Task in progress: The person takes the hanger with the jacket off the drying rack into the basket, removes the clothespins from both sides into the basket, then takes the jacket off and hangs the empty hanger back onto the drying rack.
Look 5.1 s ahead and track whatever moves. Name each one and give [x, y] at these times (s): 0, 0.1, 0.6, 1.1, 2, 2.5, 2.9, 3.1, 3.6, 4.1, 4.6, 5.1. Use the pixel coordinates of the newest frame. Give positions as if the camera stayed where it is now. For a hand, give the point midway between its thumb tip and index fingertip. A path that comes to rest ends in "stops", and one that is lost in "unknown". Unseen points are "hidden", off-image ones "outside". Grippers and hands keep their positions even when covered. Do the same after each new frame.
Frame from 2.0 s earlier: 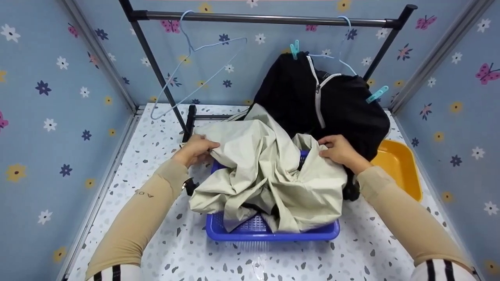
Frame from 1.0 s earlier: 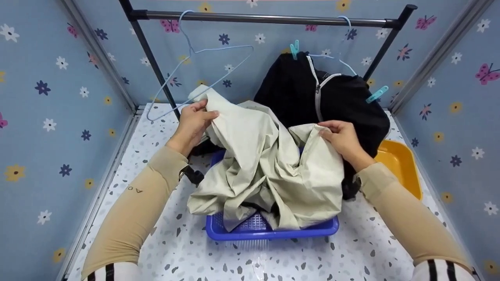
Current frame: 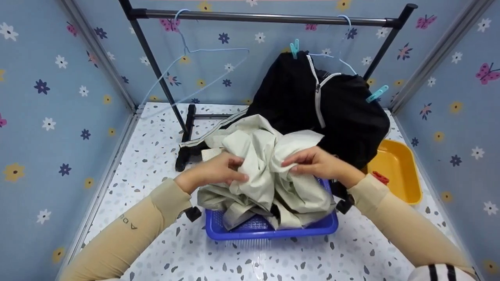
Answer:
beige jacket: [266, 173] [266, 173] [267, 171] [265, 177] [264, 177] [263, 176] [263, 170] [263, 164] [263, 174] [268, 188] stops
left hand: [243, 173] [242, 180] [246, 192] [230, 139] [219, 141] [215, 144] [222, 135] [220, 129] [225, 157] [230, 188] [234, 169] [247, 181]
right hand: [283, 164] [279, 172] [276, 193] [289, 152] [282, 139] [283, 138] [287, 129] [289, 127] [289, 151] [285, 175] stops

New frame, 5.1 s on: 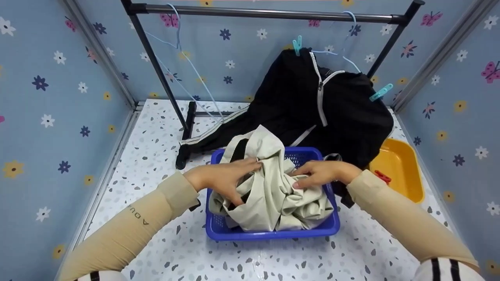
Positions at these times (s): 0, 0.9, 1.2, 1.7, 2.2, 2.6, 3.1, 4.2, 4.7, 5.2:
left hand: [248, 179] [256, 175] [250, 192] [249, 199] [249, 191] [251, 172] [250, 151] [216, 142] [219, 149] [218, 149]
right hand: [286, 178] [283, 170] [282, 191] [276, 197] [277, 194] [281, 174] [294, 141] [358, 81] [378, 80] [360, 96]

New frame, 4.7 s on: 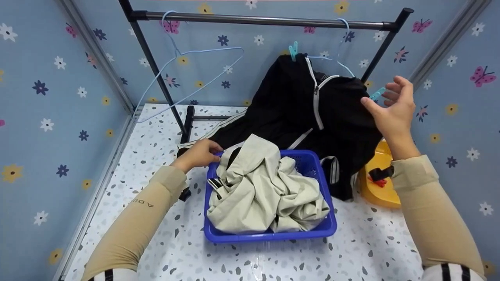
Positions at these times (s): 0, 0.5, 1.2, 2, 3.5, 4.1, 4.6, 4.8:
black zip jacket: [316, 116] [315, 117] [314, 116] [316, 112] [307, 114] [302, 120] [297, 146] [292, 150]
light blue wire hanger: [337, 59] [336, 59] [335, 60] [343, 52] [328, 58] [327, 61] [302, 97] [297, 109]
teal clothespin: [377, 94] [374, 97] [372, 96] [382, 91] [382, 92] [382, 94] [360, 119] [352, 127]
teal clothespin: [293, 51] [293, 51] [292, 50] [296, 41] [262, 56] [249, 63] [233, 112] [230, 126]
left hand: [217, 153] [216, 152] [216, 152] [216, 152] [216, 151] [216, 149] [204, 150] [195, 147]
right hand: [371, 84] [355, 100] [356, 103] [366, 99] [363, 101] [364, 106] [340, 129] [334, 137]

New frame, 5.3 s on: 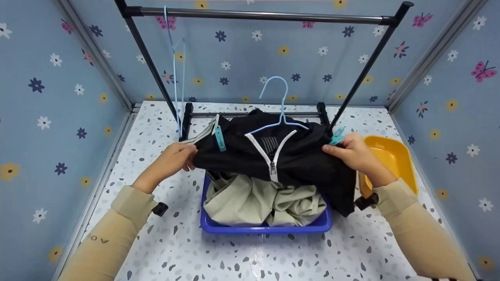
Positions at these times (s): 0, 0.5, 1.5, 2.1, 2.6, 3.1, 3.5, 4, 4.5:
black zip jacket: [281, 155] [274, 159] stops
light blue wire hanger: [282, 119] [271, 133] [262, 139] stops
teal clothespin: [337, 137] [324, 145] [315, 148] [313, 151] [317, 149] [339, 135] [358, 132] [372, 138] [376, 151]
teal clothespin: [220, 138] [213, 151] [208, 158] stops
left hand: [191, 150] [200, 154] [202, 165] [201, 167] [200, 167] stops
right hand: [324, 149] [315, 158] [304, 150] [309, 143] [315, 139] [336, 125] [353, 122] [365, 130] [368, 147]

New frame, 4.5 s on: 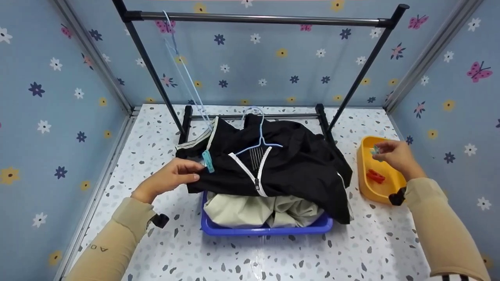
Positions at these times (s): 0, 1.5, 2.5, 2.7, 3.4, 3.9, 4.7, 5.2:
teal clothespin: [375, 151] [377, 174] stops
right hand: [367, 148] [367, 147] [334, 118] [325, 118] [286, 120] [257, 130] [217, 141] [207, 146]

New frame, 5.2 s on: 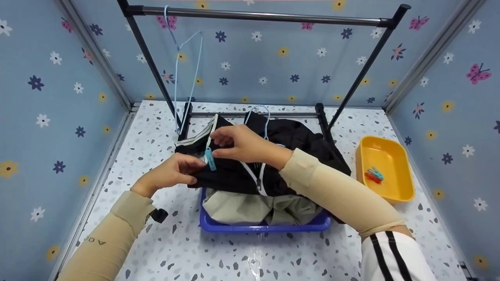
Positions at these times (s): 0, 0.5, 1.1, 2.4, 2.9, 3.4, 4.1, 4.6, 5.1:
teal clothespin: [210, 159] [210, 159] [210, 161] [234, 132] [269, 117] [308, 108] [348, 111] [367, 123] [375, 141]
right hand: [207, 143] [203, 149] [203, 154] [227, 131] [263, 116] [299, 107] [340, 108] [359, 119] [367, 136]

